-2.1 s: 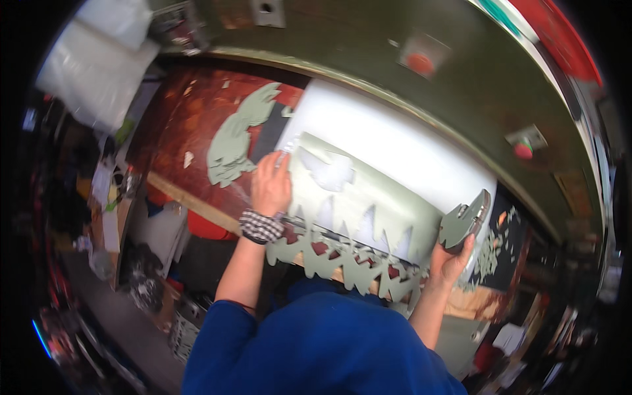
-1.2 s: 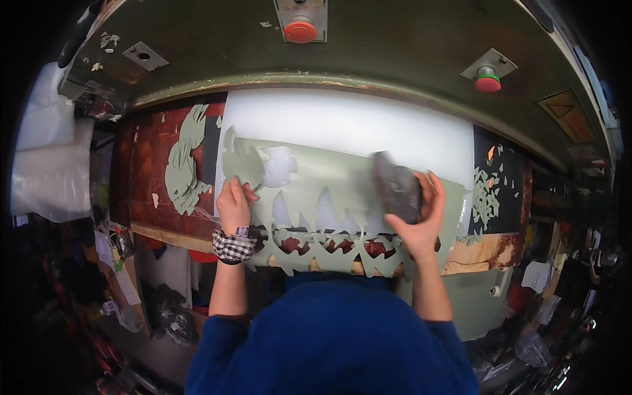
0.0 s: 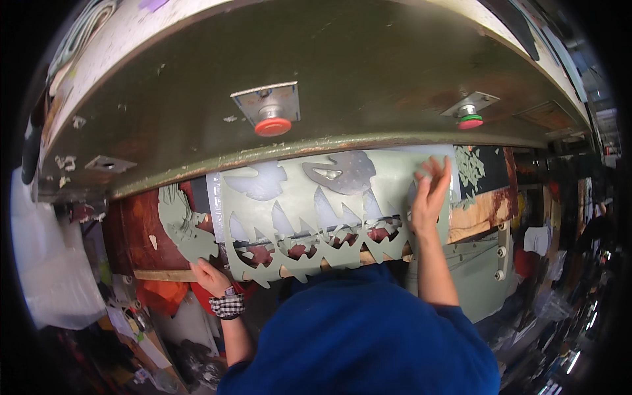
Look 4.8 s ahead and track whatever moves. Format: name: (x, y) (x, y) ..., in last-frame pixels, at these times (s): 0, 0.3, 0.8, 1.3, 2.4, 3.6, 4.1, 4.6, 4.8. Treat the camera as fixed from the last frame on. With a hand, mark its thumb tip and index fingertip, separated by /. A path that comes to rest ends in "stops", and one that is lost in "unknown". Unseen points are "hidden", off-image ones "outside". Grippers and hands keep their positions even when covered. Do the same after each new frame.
metal cutting die: (343, 172) (343, 172) (341, 174) (339, 176) (330, 170) hidden (334, 157) (420, 127) (414, 169)
green sheet with cut-out holes: (321, 209) (321, 209) (328, 211) (323, 207) (323, 207) (345, 202) (340, 203) stops
green cut-out piece: (199, 245) (196, 232) (195, 229) (205, 241) (200, 242) (178, 220) (173, 222) (268, 162) (371, 171)
green cut-out piece: hidden hidden hidden hidden hidden hidden hidden (412, 137) (407, 176)
sliding wooden press table with white cutting board: (324, 188) (320, 184) (320, 189) (319, 196) (322, 191) (324, 171) stops
left hand: (198, 255)/(201, 251) (201, 239)/(204, 238) (201, 241)/(204, 245) (213, 258)/(213, 256) (211, 255)/(212, 254) (194, 228)/(195, 230) (183, 233)/(196, 236) (265, 184)/(271, 182) (372, 190)/(365, 185)
right hand: (423, 171)/(446, 153) (480, 136)/(516, 129) (391, 196)/(407, 185) (341, 202)/(367, 156) (376, 199)/(401, 171) (455, 204)/(462, 199) (355, 180)/(372, 145) (435, 143)/(416, 124) (433, 186)/(414, 166)

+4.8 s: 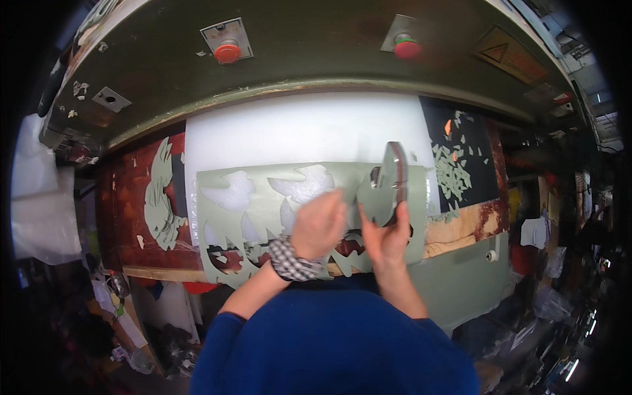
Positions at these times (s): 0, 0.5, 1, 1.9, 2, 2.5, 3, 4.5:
metal cutting die: (388, 185) (460, 210) (475, 200) stops
green sheet with cut-out holes: (308, 212) (308, 212) (308, 212) (311, 231) (318, 227) (310, 213) (379, 255) outside
green cut-out piece: (341, 188) (342, 206) (329, 242) (173, 232) (162, 220) hidden hidden hidden
green cut-out piece: (380, 192) (345, 202) (331, 240) (172, 231) (162, 218) hidden hidden hidden
left hand: (340, 206)/(335, 200) (319, 209)/(327, 197) (313, 248)/(323, 232) (159, 239)/(167, 225) (153, 225)/(151, 214) (214, 241)/(209, 233) (291, 195)/(291, 177) outside
right hand: (406, 203)/(390, 181) (467, 222)/(462, 208) (374, 238)/(390, 211) (397, 205)/(395, 212) (399, 218)/(406, 211) (428, 233)/(438, 229) (449, 293)/(448, 290) outside

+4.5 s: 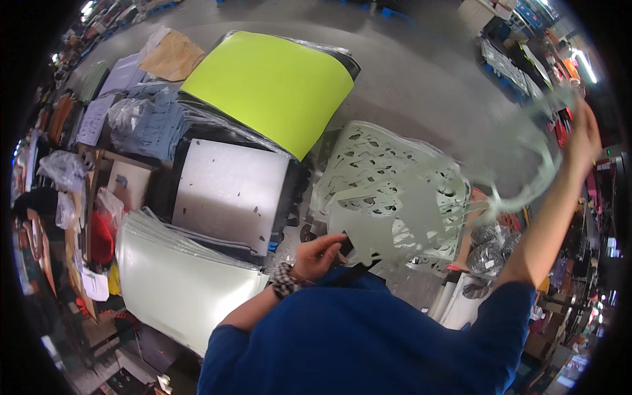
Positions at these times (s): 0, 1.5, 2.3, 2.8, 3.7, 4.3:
green sheet with cut-out holes: (444, 202) (359, 210) (359, 210) (359, 210) hidden hidden
uncut pale green sheet: (183, 286) (199, 304) (189, 307) (179, 234) (304, 281) outside
left hand: (337, 246)/(341, 233) (263, 310)/(271, 307) (213, 338)/(213, 337) outside/(292, 394) outside outside
right hand: (573, 106)/(570, 98) (395, 231)/(397, 230) (323, 232)/(325, 227) (326, 200)/(322, 185) (326, 272)/(322, 273) outside

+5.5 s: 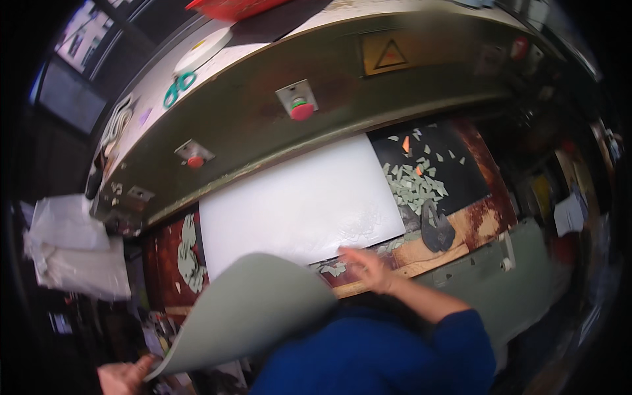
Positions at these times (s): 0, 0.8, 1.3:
uncut pale green sheet: (252, 311) (307, 245) (278, 263)
left hand: (144, 377)/(149, 366) (232, 305)/(228, 308) (223, 298)/(221, 305)
right hand: (344, 267)/(338, 243) (404, 289)/(406, 277) (404, 249)/(406, 238)

